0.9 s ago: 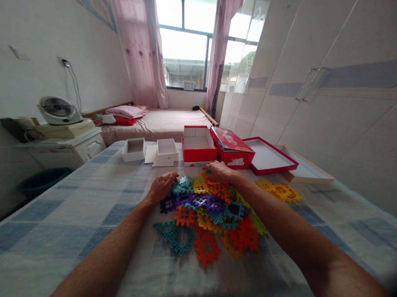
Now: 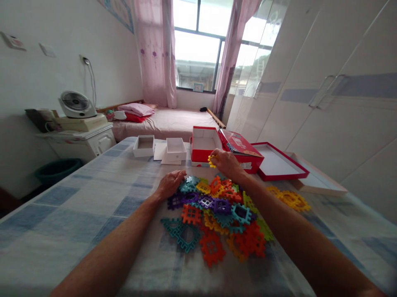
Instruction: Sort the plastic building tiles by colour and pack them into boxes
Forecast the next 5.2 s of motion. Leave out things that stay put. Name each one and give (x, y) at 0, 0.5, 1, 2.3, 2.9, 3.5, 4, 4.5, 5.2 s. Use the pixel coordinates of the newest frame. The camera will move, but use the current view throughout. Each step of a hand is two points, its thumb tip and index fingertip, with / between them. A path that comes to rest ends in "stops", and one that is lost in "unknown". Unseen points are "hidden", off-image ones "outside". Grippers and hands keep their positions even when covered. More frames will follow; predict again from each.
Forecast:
small yellow tile: (212, 161) (205, 180) (224, 184) (291, 186) hidden hidden hidden hidden hidden
yellow lattice tile: (204, 187) (203, 188) (218, 189) (276, 189) hidden hidden hidden hidden hidden
pair of yellow tiles: (212, 222) (212, 222) (212, 222) (212, 222) (212, 222) (212, 222) (212, 212) (204, 215) (262, 186)
right hand: (211, 159)/(209, 158) (201, 186)/(201, 183) (222, 183)/(222, 181) (283, 183)/(286, 183) (257, 203)/(251, 190) (227, 201)/(222, 191) (221, 219)/(220, 220) (207, 224)/(208, 221) (265, 185)/(263, 189)

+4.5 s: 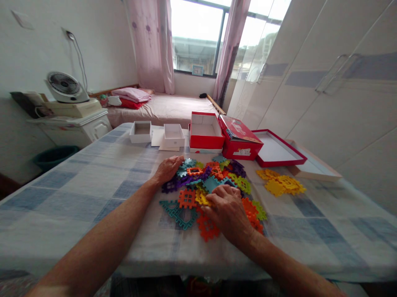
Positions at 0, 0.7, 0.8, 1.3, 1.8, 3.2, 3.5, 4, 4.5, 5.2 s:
pair of yellow tiles: (202, 197) (260, 171) (270, 173) (281, 178) (281, 178) hidden hidden hidden hidden hidden
yellow square tile: (233, 223) (233, 223) (233, 223) (233, 223) (232, 218) (272, 180) (282, 178) hidden hidden hidden
round lime green tile: hidden (258, 211) (258, 211) (258, 211) (258, 211) (258, 211) (258, 211) (258, 211) (261, 209) (253, 185)
left hand: (183, 157)/(185, 164) (183, 157)/(185, 163) (183, 157)/(185, 163) (183, 157)/(184, 164) (183, 157)/(185, 164) (183, 157)/(184, 163) (183, 157)/(185, 163) (183, 157)/(184, 163) (183, 157)/(185, 163) (201, 168)/(204, 159)
right hand: (204, 206)/(206, 203) (263, 170)/(261, 175) (274, 171)/(273, 176) (237, 189)/(236, 195) (227, 202)/(231, 187) (259, 172)/(256, 168) (218, 191)/(212, 171) (240, 182)/(244, 176) (262, 210)/(257, 207) (254, 186)/(245, 177)

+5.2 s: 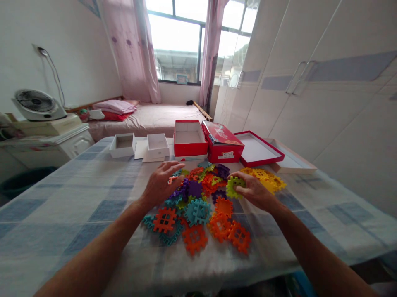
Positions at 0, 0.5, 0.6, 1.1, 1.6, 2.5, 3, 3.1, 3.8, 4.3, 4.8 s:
round lime green tile: (235, 187) (220, 186) (221, 186) (226, 178) (297, 179) (303, 189) stops
lime green tiles: hidden hidden hidden hidden (211, 167) (210, 167) (206, 173) (206, 175) (210, 169) (198, 178) (203, 169)
left hand: (183, 177)/(186, 167) (184, 181)/(189, 173) (180, 176)/(183, 168) (176, 173)/(178, 169) (155, 163)/(162, 166) (164, 164)/(170, 169) (183, 172)/(189, 168) (192, 173)/(198, 168) (188, 178)/(190, 179) (180, 176)/(184, 169) (183, 174)/(184, 174)
right hand: (237, 188)/(228, 180) (224, 189)/(212, 177) (224, 189)/(212, 177) (227, 179)/(219, 168) (296, 178)/(294, 171) (208, 170)/(207, 162) (219, 163)/(213, 164) (217, 170)/(210, 165) (211, 175)/(205, 164) (199, 184)/(195, 171) (212, 178)/(202, 164)

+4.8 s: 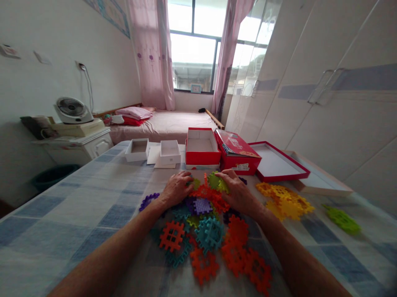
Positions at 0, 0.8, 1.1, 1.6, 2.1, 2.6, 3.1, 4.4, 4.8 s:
lime green tiles: (217, 182) (341, 206) (336, 205) (326, 203) stops
small lime green tile: hidden hidden hidden (188, 188) (187, 187) (186, 186) (190, 180) (202, 194) (210, 191)
small orange frame tile: hidden hidden (196, 181) (160, 192) stops
left hand: (194, 185)/(196, 184) (194, 188)/(195, 185) (194, 188)/(192, 190) (187, 186)/(187, 187) (189, 187)/(194, 180) (188, 183)/(187, 184) (189, 172)/(186, 175) (201, 187)/(198, 187) (203, 190)/(205, 185)
right hand: (226, 192)/(215, 176) (347, 212)/(350, 201) (298, 192)/(291, 183) (224, 186)/(225, 184) (225, 186)/(226, 180) (222, 185)/(224, 178) (221, 190)/(220, 185) (219, 185)/(212, 184) (213, 192)/(211, 192)

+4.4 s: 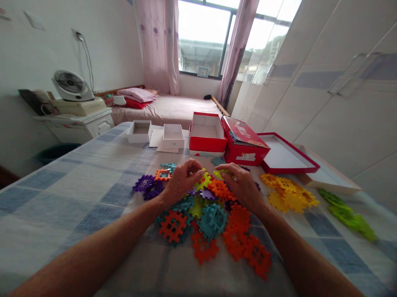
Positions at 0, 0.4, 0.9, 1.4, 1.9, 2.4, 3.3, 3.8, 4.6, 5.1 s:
small lime green tile: (205, 180) (213, 177) (339, 196) (334, 200) hidden hidden hidden hidden hidden hidden
lime green patterned tile: (209, 201) (209, 201) (209, 201) (209, 201) (209, 201) (209, 201) (209, 195) (223, 183) (216, 184) (283, 196)
solid lime green tile: (197, 207) (197, 207) (197, 207) (197, 207) (197, 207) (197, 207) (197, 207) (201, 203) (212, 189) hidden
left hand: (204, 172)/(201, 172) (207, 175)/(209, 170) (193, 165)/(198, 165) (190, 162)/(194, 164) (200, 177)/(202, 178) (203, 183)/(202, 186) (203, 191)/(206, 190) (200, 208)/(202, 195) (209, 181)/(206, 188) (200, 165)/(205, 171)
right hand: (222, 172)/(216, 170) (217, 178)/(214, 178) (350, 198)/(347, 192) (337, 197)/(340, 192) (231, 204)/(223, 187) (228, 175)/(222, 170) (210, 203)/(207, 185) (224, 180)/(221, 179) (218, 186)/(212, 176) unknown

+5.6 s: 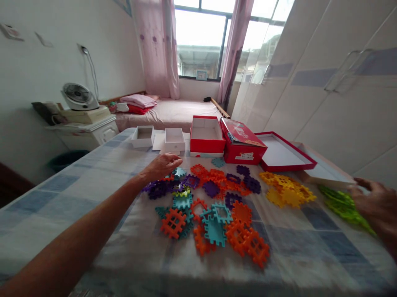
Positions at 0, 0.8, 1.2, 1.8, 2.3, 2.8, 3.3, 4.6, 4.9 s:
lime green window tile: (183, 192) (181, 192) (209, 183) (279, 191) (348, 198) stops
bunch of orange tiles: (215, 177) (215, 177) (215, 177) (215, 177) (215, 177) (213, 176) (226, 177) (228, 169) (228, 169)
left hand: (185, 162)/(183, 165) (181, 173)/(181, 169) (183, 174)/(183, 172) (171, 166)/(172, 166) (180, 169)/(182, 170) stops
right hand: (336, 181)/(332, 176) (189, 195)/(187, 194) (214, 182)/(211, 183) unknown

